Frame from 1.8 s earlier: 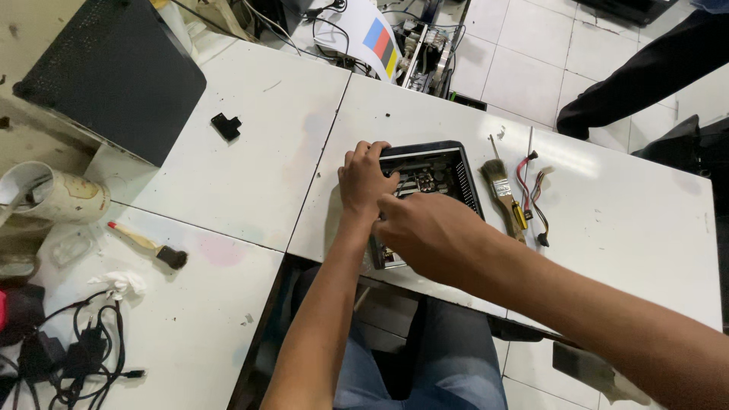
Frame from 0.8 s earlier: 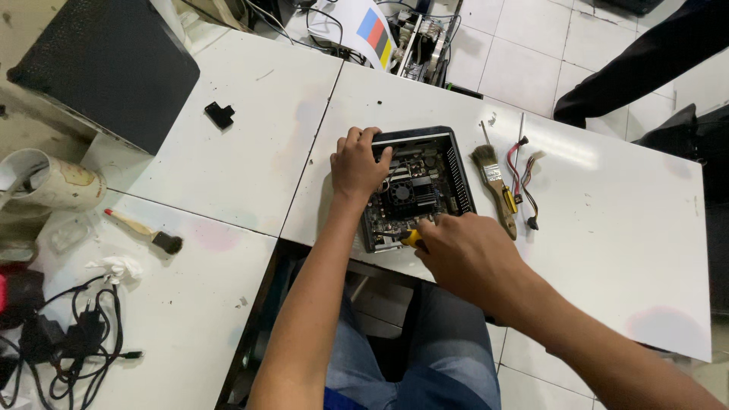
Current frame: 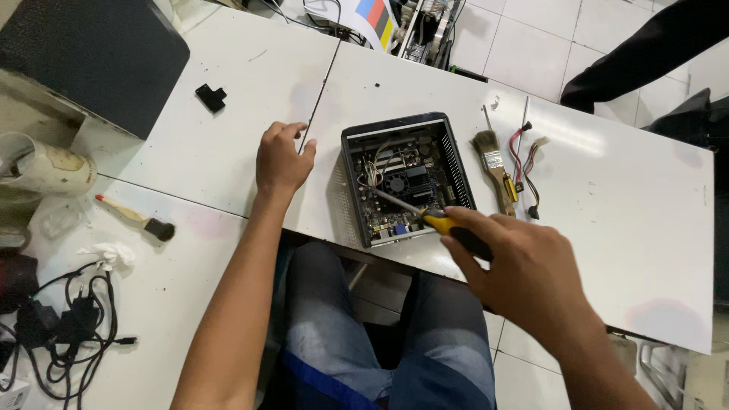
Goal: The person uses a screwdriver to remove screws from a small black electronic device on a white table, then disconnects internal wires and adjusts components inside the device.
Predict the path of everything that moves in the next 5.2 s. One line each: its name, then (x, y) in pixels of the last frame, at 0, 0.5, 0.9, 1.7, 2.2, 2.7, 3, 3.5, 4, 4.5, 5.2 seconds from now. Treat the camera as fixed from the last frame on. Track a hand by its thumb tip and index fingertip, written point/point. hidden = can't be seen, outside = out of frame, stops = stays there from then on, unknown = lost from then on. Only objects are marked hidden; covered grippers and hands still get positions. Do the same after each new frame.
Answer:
small black open computer case: (407, 180) (407, 180) (407, 180) (409, 175) (387, 193) (378, 198) (379, 198) stops
yellow and black screwdriver: (436, 220) (458, 202) (464, 200) (480, 204) (469, 198) (458, 185) (467, 155) (429, 128) (459, 168) (464, 228) (480, 226)
tiny silver screw: hidden hidden hidden hidden hidden hidden hidden hidden hidden (382, 181) (398, 174)
left hand: (311, 141)/(305, 126) (316, 158)/(306, 149) (316, 147)/(311, 142) (377, 130)/(377, 129) (381, 188)/(381, 182) (384, 193)/(381, 184) (379, 190)/(376, 188) (385, 201)/(382, 199) (386, 176)/(382, 168) (380, 189)/(378, 170) (396, 185)/(391, 168)
right hand: (447, 242)/(447, 215) (467, 223)/(471, 197) (474, 222)/(476, 197) (486, 223)/(490, 201) (478, 219)/(473, 193) (474, 208)/(467, 177) (475, 179)/(481, 154) (434, 147)/(441, 126) (476, 188)/(477, 162) (490, 252)/(488, 226) (505, 252)/(505, 225)

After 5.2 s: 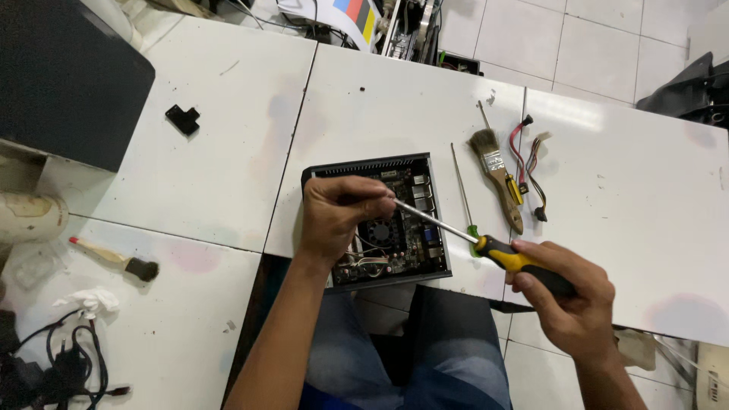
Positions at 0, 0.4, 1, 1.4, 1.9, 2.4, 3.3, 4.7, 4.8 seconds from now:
yellow and black screwdriver: (487, 247) (514, 243) (514, 250) (511, 269) (499, 239) (540, 245) (518, 236) (516, 207) (515, 206)
tiny silver screw: (392, 198) (416, 190) (414, 200) (404, 232) (403, 194) (415, 227) (405, 232) (421, 183) (418, 184)
left hand: (391, 211)/(384, 193) (416, 198)/(405, 179) (412, 207)/(403, 188) (404, 248)/(402, 226) (404, 209)/(402, 182) (413, 238)/(411, 220) (395, 239)/(396, 231) (395, 295)/(406, 208) (400, 300)/(411, 215)
right hand: (517, 276)/(516, 245) (547, 275)/(545, 241) (544, 282)/(547, 250) (555, 287)/(531, 262) (548, 261)/(547, 243) (612, 257)/(588, 238) (583, 236)/(553, 220) (570, 217)/(557, 204) (567, 220)/(557, 204)

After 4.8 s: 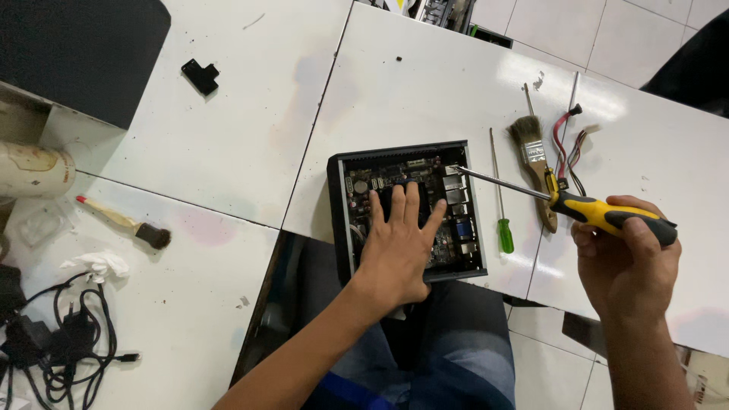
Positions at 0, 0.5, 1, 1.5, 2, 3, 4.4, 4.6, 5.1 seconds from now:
yellow and black screwdriver: (564, 203) (561, 194) (568, 195) (564, 197) (567, 199) (572, 211) (533, 199) (530, 194) (509, 178)
tiny silver screw: (457, 169) (459, 162) (462, 162) (459, 164) (462, 165) (464, 171) (459, 136) (452, 137) (432, 134)
left hand: (421, 288)/(443, 201) (455, 300)/(444, 201) (380, 240)/(423, 139) (408, 250)/(426, 143) (409, 249)/(425, 142) (415, 257)/(427, 148) (418, 241)/(423, 137) (420, 237)/(413, 135) (412, 233)/(401, 140)
right hand: (624, 223)/(614, 205) (621, 213)/(609, 196) (630, 213)/(617, 194) (621, 216)/(610, 197) (626, 219)/(615, 201) (633, 239)/(623, 220) (552, 227)/(568, 209) (550, 220)/(565, 205) (527, 198)/(540, 181)

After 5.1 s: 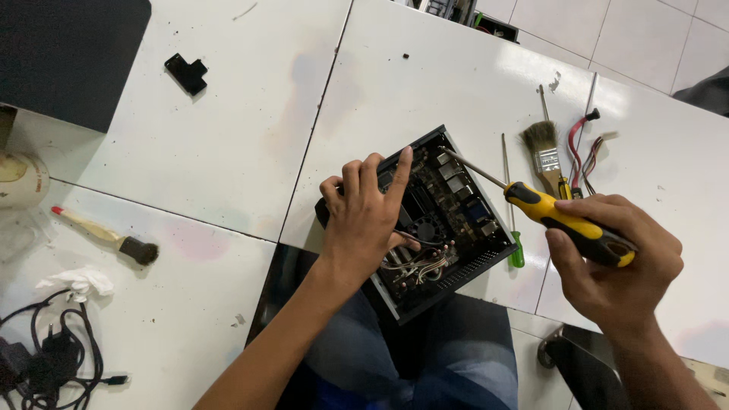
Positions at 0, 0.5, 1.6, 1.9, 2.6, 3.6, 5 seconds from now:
yellow and black screwdriver: (530, 202) (495, 168) (487, 154) (483, 149) (469, 126) (467, 137) (475, 129)
tiny silver screw: (444, 149) (428, 147) hidden hidden hidden hidden hidden
left hand: (417, 248)/(408, 151) (421, 251)/(405, 149) (419, 251)/(400, 150) (419, 251)/(401, 150) (415, 246)/(400, 154) (412, 245)/(405, 170) (409, 232)/(404, 170)
right hand: (551, 226)/(565, 207) (505, 181)/(517, 162) (495, 156)/(503, 138) (487, 153)/(497, 133) (471, 132)/(467, 121) (469, 139)/(489, 142) (486, 141)/(474, 119)

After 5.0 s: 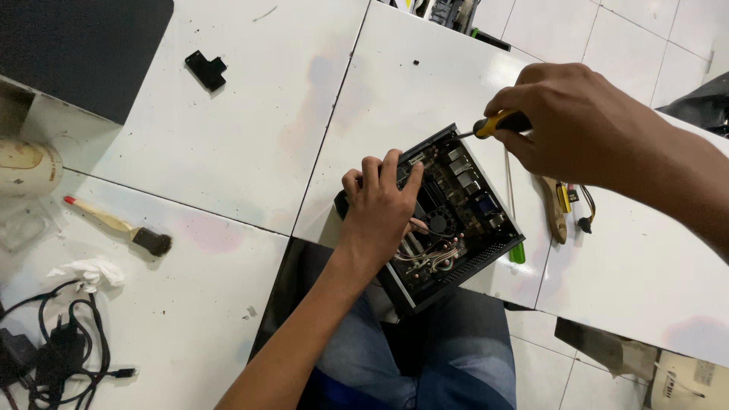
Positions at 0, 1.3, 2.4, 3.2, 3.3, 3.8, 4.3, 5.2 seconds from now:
yellow and black screwdriver: (489, 126) (499, 126) (496, 126) (521, 121) (531, 130) (576, 166) (595, 172) (587, 186)
left hand: (419, 226)/(417, 165) (413, 225)/(417, 167) (418, 229)/(417, 170) (416, 227)/(417, 169) (426, 234)/(426, 160) (447, 205)/(443, 165) (452, 195)/(449, 180) (426, 188)/(471, 167)
right hand: (500, 137)/(487, 118) (516, 137)/(509, 102) (522, 131)/(516, 130) (548, 132)/(542, 105) (562, 138)/(553, 108) (616, 171)/(598, 141) (637, 184)/(618, 151) (619, 201)/(605, 164)

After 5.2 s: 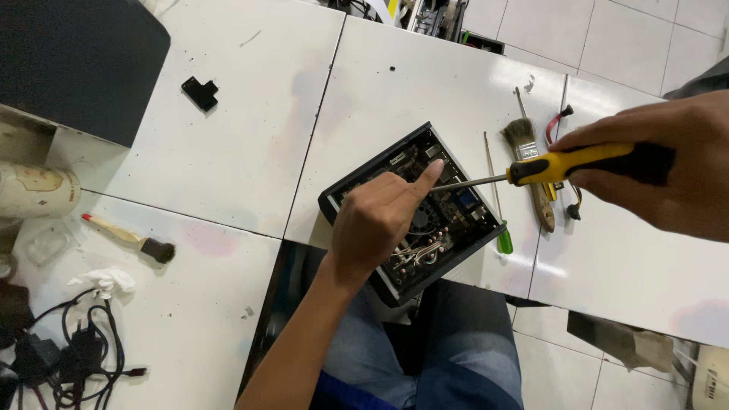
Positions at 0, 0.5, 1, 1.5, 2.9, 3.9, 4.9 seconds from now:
yellow and black screwdriver: (541, 169) (509, 183) (514, 163) (539, 157) (525, 141) (483, 135) (476, 135)
tiny silver screw: hidden hidden hidden (406, 159) (424, 143) hidden hidden
left hand: (396, 184)/(432, 160) (387, 188)/(434, 167) (389, 169)/(421, 140) (409, 167)/(420, 119) (401, 225)/(398, 135) stops
right hand: (571, 180)/(555, 146) (533, 185)/(543, 154) (543, 162)/(533, 156) (582, 153)/(573, 140) (552, 136)/(551, 128) (494, 133)/(498, 119) (484, 143)/(488, 122)

